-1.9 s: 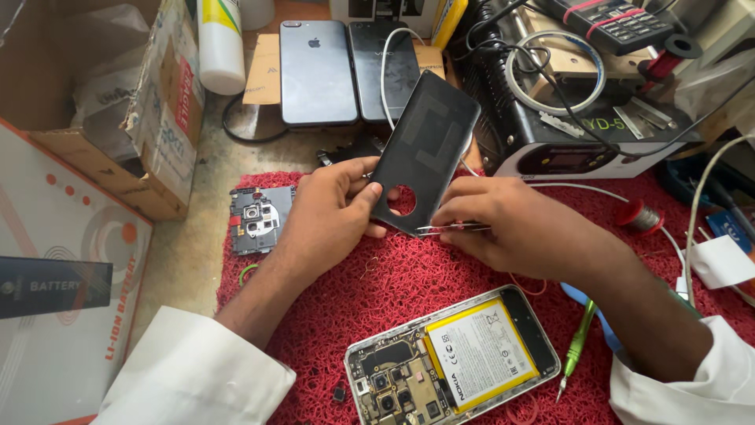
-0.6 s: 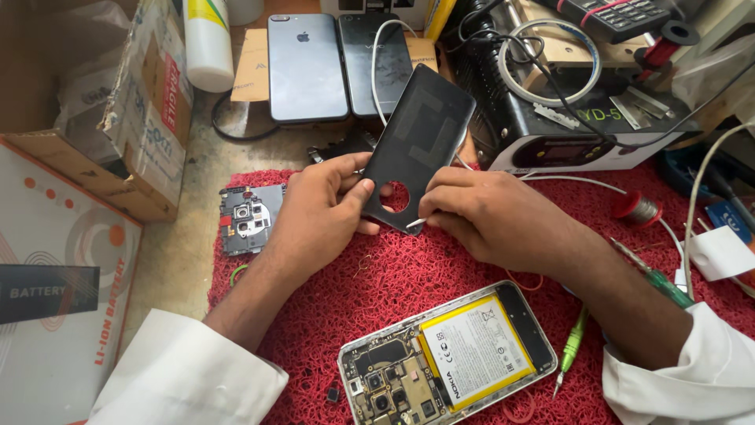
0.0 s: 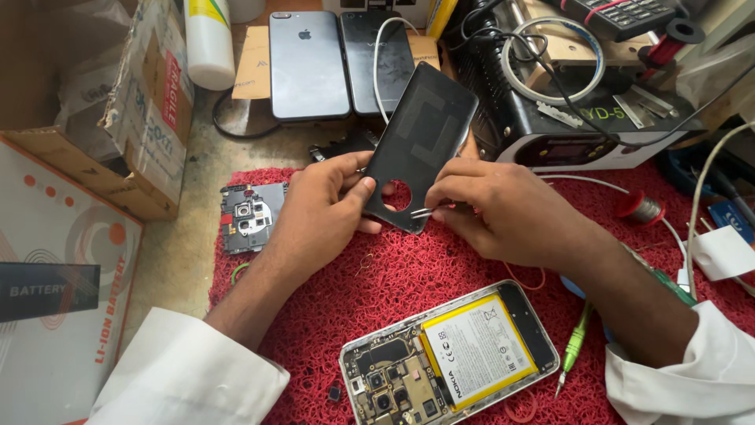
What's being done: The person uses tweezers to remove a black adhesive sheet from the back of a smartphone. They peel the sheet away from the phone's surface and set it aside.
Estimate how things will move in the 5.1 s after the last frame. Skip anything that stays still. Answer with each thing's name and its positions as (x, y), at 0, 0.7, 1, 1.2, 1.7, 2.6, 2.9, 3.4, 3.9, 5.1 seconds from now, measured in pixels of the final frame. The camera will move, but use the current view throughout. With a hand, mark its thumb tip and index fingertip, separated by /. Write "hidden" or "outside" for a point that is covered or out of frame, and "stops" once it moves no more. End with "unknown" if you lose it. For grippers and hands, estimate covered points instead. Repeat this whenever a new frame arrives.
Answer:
phone back cover with round camera hole: (420, 145) (421, 147) (422, 147) (421, 147) (421, 145) (422, 148) (422, 147) (421, 146) (424, 149) (405, 143)
left hand: (371, 180)/(386, 156) (352, 188)/(383, 164) (361, 180)/(382, 161) (372, 186)/(385, 165) (394, 206)/(384, 142) (405, 229)/(397, 140) (405, 229)/(397, 140) (405, 229)/(397, 140) (405, 226)/(403, 165) (356, 165)/(345, 138)
right hand: (437, 221)/(434, 209) (437, 225)/(430, 207) (436, 225)/(429, 208) (435, 227)/(430, 208) (434, 222)/(427, 206) (424, 217)/(419, 201) (420, 217)/(416, 199) (425, 212)/(417, 197) (433, 203)/(426, 190) (430, 231)/(430, 216)

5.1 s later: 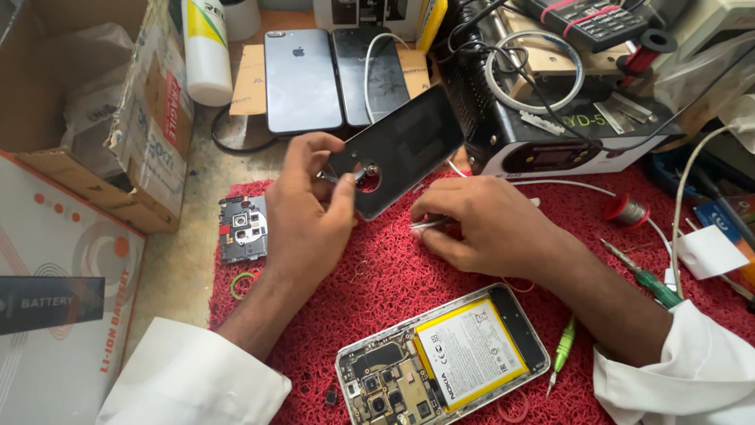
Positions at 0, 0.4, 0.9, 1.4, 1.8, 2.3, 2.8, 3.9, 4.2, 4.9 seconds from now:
phone back cover with round camera hole: (394, 151) (376, 189) (377, 185) (381, 191) (386, 196) (406, 194) (407, 212) (408, 150) (410, 169) (415, 164)
metal tweezers: (439, 222) (479, 165) (496, 179) (497, 152) (488, 170) (510, 161) (513, 184) (526, 117) (482, 154) (487, 151)
left hand: (347, 174)/(336, 148) (289, 151)/(304, 131) (283, 147)/(300, 129) (289, 149)/(307, 132) (300, 152)/(314, 132) (309, 166)/(316, 137) (330, 198)/(331, 164) (304, 122)/(304, 101) (310, 127)/(313, 112) (313, 117)/(318, 103)
right hand: (421, 236)/(421, 222) (458, 158)/(457, 141) (473, 155)/(447, 153) (464, 154)/(455, 160) (471, 163)/(465, 159) (490, 145)/(481, 137) (488, 167)/(481, 153) (500, 102)/(489, 82) (446, 166)/(442, 140) (448, 155)/(450, 143)

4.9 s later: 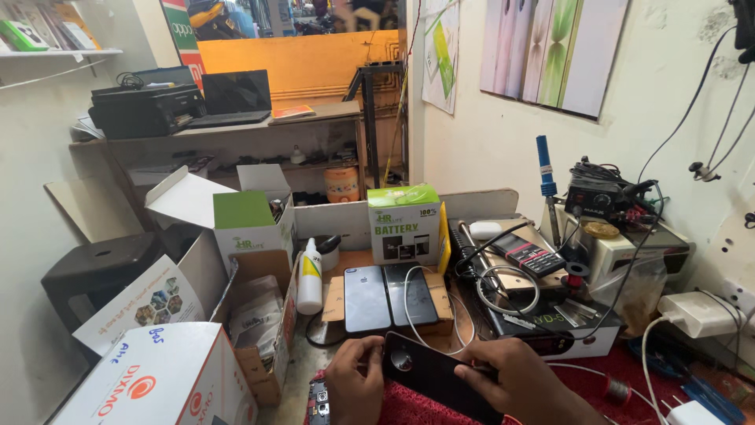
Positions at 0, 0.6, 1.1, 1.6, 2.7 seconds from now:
phone back cover with round camera hole: (441, 378) (441, 365) (422, 363) (438, 367) (427, 361)
left hand: (378, 347)/(381, 338) (374, 347)/(379, 341) (417, 380)/(394, 320) (421, 381)/(425, 364) (425, 396)/(431, 384)
right hand: (460, 373)/(461, 364) (465, 359)/(469, 360) (447, 402)/(447, 376) (438, 424)/(444, 340) (444, 411)/(447, 326)

